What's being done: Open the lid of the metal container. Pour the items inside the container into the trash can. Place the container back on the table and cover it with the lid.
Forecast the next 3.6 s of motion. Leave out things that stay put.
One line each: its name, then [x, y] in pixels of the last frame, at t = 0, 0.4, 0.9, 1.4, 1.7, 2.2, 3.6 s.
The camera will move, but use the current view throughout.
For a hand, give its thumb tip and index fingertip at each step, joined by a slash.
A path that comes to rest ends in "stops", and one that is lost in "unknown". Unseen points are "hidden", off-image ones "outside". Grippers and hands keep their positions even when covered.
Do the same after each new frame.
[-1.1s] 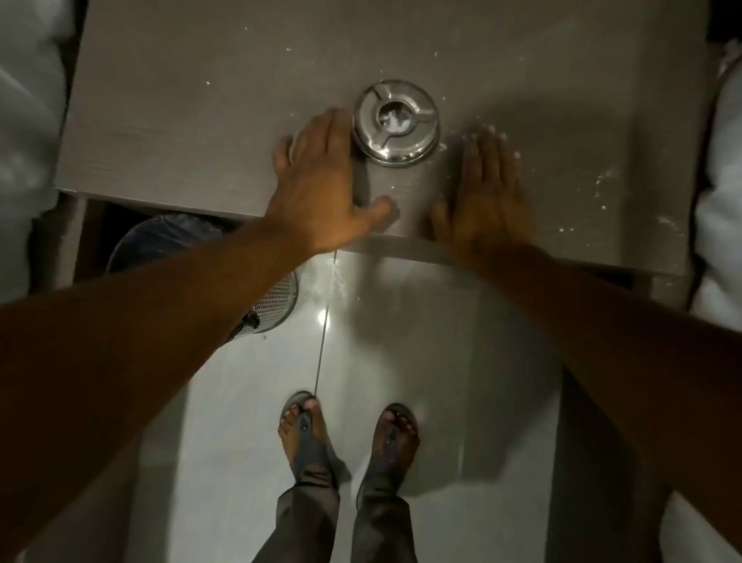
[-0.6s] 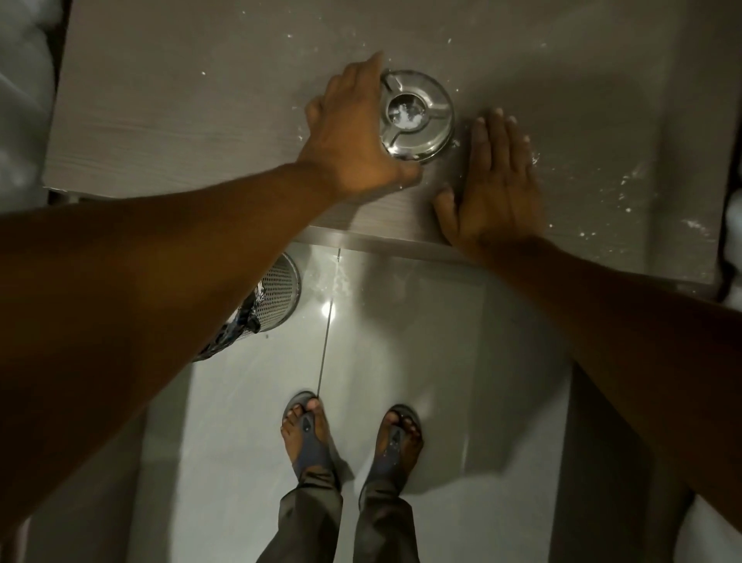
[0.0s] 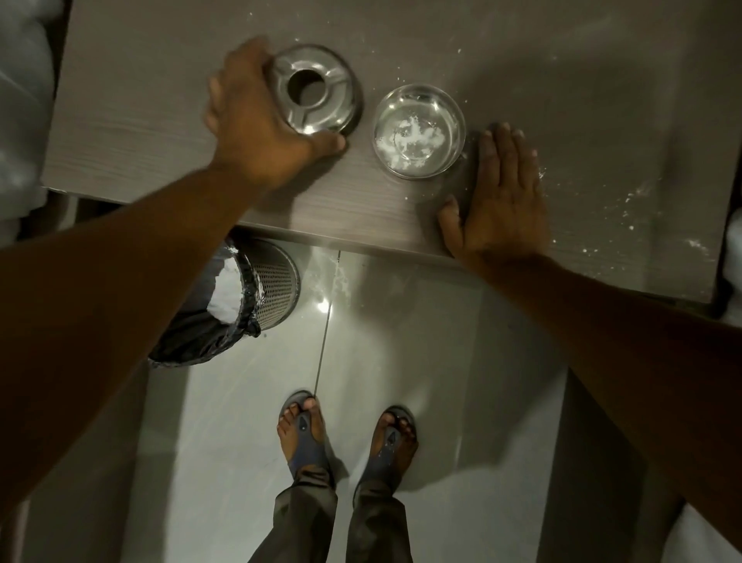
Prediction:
round steel ashtray bowl: [419, 131] [419, 131] [359, 180] [199, 296] [181, 281] [212, 271] [416, 122]
left hand: [346, 148]/[277, 62] [386, 179]/[392, 130] [337, 230]/[346, 222] [172, 304]/[173, 302] [150, 298]/[162, 284] [175, 289]/[186, 278] [342, 144]/[313, 115]

